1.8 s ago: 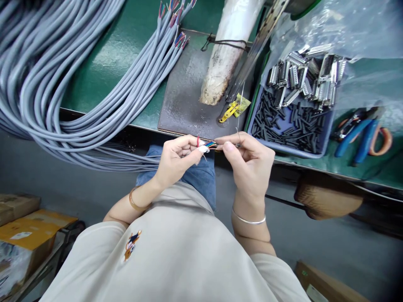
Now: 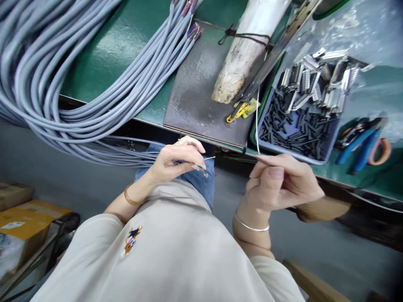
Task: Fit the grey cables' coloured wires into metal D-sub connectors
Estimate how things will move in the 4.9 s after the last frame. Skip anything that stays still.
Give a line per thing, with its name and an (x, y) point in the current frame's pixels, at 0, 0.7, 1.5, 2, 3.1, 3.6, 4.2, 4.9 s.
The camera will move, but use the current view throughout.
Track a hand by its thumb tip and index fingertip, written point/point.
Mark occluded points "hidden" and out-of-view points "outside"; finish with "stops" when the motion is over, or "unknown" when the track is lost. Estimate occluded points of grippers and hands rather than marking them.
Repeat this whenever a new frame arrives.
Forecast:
grey cable with coloured wire ends: (192, 164) (187, 154) (187, 141) (212, 152) (215, 140) (216, 132) (217, 126) (219, 123)
metal D-sub connector: hidden hidden hidden hidden (268, 140) (230, 128) (235, 125) (238, 123)
thin silver solder wire: (257, 138) (296, 145) hidden hidden (281, 120) (260, 116) (258, 112) (257, 110)
left hand: (202, 170)/(205, 172) (196, 159)/(206, 160) (194, 145)/(187, 148) (226, 158)/(213, 157) (228, 142)/(218, 149) (229, 133)/(217, 140) (228, 128)/(216, 135) (229, 126)/(215, 134)
right hand: (271, 164)/(264, 153) (252, 177)/(256, 184) (313, 102)/(312, 104) (302, 117)/(307, 121) (278, 142)/(293, 146) (237, 142)/(237, 142) (241, 138)/(241, 143) (239, 137)/(240, 139)

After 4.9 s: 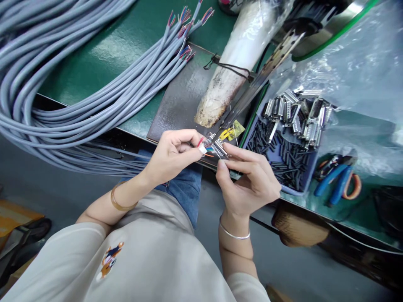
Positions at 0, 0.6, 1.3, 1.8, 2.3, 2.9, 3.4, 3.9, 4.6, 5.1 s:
left hand: (208, 150)/(195, 155) (207, 158)/(197, 162) (206, 154)/(198, 158) (206, 158)/(198, 161) (208, 155)/(196, 159) (203, 154)/(196, 159) (205, 151)/(198, 155) (207, 151)/(198, 156) (203, 153)/(198, 158) (205, 151)/(199, 155)
right hand: (219, 161)/(219, 164) (217, 161)/(222, 166) (217, 160)/(220, 164) (216, 161)/(219, 165) (214, 159)/(217, 162) (214, 158)/(217, 161) (214, 157)/(217, 160) (215, 160)/(218, 165) (213, 157)/(215, 162) (212, 156)/(215, 161)

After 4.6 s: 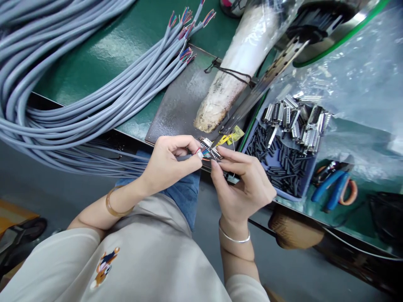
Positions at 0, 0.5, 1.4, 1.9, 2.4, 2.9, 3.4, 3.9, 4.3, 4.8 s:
grey cable with coloured wire ends: (196, 152) (196, 150) (196, 149) (196, 149) (194, 159) (190, 162) (193, 150) (196, 146) (194, 151) (192, 161)
metal D-sub connector: (212, 149) (211, 148) (211, 146) (212, 147) (210, 158) (207, 161) (208, 148) (211, 144) (209, 149) (205, 162)
thin silver solder wire: (234, 144) (233, 143) (232, 142) (234, 143) (234, 148) (234, 154) (234, 147) (234, 144) (233, 149) (234, 160)
left hand: (202, 158)/(197, 162) (205, 155)/(198, 160) (203, 155)/(196, 159) (204, 157)/(196, 159) (203, 167)/(194, 166) (204, 172)/(192, 170) (207, 156)/(194, 157) (207, 150)/(197, 154) (206, 156)/(197, 159) (205, 167)/(196, 167)

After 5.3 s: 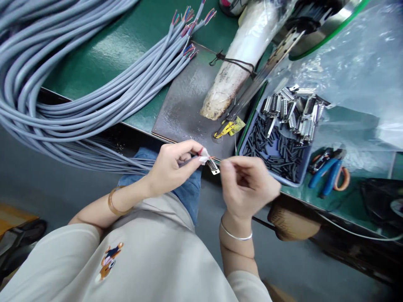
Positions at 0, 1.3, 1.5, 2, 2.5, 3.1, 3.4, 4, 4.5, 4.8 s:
grey cable with coloured wire ends: (200, 155) (200, 143) (201, 140) (201, 139) (204, 142) (199, 144) (204, 143) (203, 142) stops
metal D-sub connector: (213, 166) (211, 136) (214, 133) (214, 133) (214, 135) (208, 135) (210, 133) (211, 131) (212, 129) (214, 130)
thin silver solder wire: (236, 145) (236, 135) (236, 132) (234, 131) (237, 134) (234, 136) (235, 136) (235, 132) stops
left hand: (208, 156)/(204, 158) (206, 144)/(202, 148) (207, 142)/(204, 145) (209, 141)/(204, 146) (203, 146)/(212, 144) (205, 145)/(207, 142) (207, 144)/(210, 142) (207, 142)/(209, 142) stops
right hand: (224, 161)/(225, 161) (215, 150)/(218, 155) (216, 148)/(220, 152) (213, 148)/(215, 153) (215, 148)/(217, 154) (212, 148)/(214, 151) (212, 147)/(214, 149) (213, 146)/(216, 148) stops

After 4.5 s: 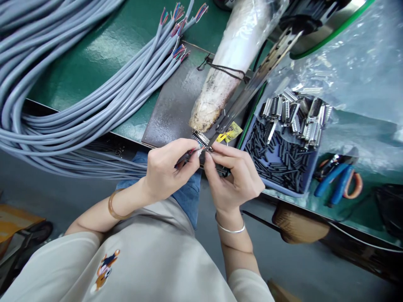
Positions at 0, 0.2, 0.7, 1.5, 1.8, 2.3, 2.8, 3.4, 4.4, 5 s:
grey cable with coloured wire ends: (191, 154) (191, 153) (188, 157) (192, 150) (191, 150) (191, 150) (190, 156) (186, 177) (186, 166) (190, 150)
metal D-sub connector: (202, 140) (205, 141) (204, 149) (206, 143) (205, 144) (206, 145) (209, 159) (206, 178) (200, 167) (205, 143)
thin silver solder wire: (227, 141) (225, 140) (244, 151) (225, 141) (227, 143) (227, 143) (229, 150) (223, 156) (227, 156) (226, 143)
left hand: (197, 152)/(201, 152) (197, 153)/(201, 154) (196, 158)/(198, 160) (200, 151)/(201, 152) (200, 151)/(199, 154) (200, 151)/(198, 153) (211, 165)/(196, 163) (200, 187)/(185, 173) (197, 170)/(194, 171) (201, 150)/(199, 150)
right hand: (205, 155)/(208, 158) (204, 157)/(207, 160) (248, 178)/(298, 173) (209, 160)/(210, 163) (207, 160)/(209, 166) (205, 160)/(209, 164) (214, 179)/(215, 188) (211, 176)/(214, 180) (207, 176)/(205, 183) (210, 158)/(210, 162)

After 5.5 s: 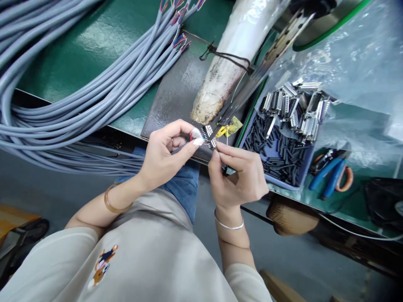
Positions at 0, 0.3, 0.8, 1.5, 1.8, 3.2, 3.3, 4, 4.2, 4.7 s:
grey cable with coloured wire ends: (191, 140) (191, 155) (187, 155) (191, 145) (192, 143) (190, 182) (189, 180) (187, 162) (189, 160) (191, 149)
metal D-sub connector: (209, 137) (209, 151) (203, 150) (207, 136) (208, 135) (212, 173) (208, 170) (200, 154) (205, 157) (206, 142)
thin silver solder wire: (227, 136) (240, 141) (250, 153) (233, 133) (233, 130) (219, 149) (221, 148) (226, 148) (230, 144) (234, 137)
left hand: (211, 141)/(198, 142) (209, 163)/(199, 160) (197, 158)/(195, 159) (199, 147)/(199, 148) (201, 146)/(201, 149) (198, 191)/(202, 195) (197, 186)/(201, 190) (203, 173)/(191, 166) (208, 172)/(190, 162) (204, 155)/(194, 153)
right hand: (210, 153)/(211, 156) (214, 163)/(213, 157) (257, 179)/(285, 168) (208, 153)/(209, 157) (209, 152)/(209, 154) (217, 167)/(223, 174) (214, 168)/(219, 174) (203, 170)/(205, 173) (204, 168)/(206, 172) (207, 161)/(210, 167)

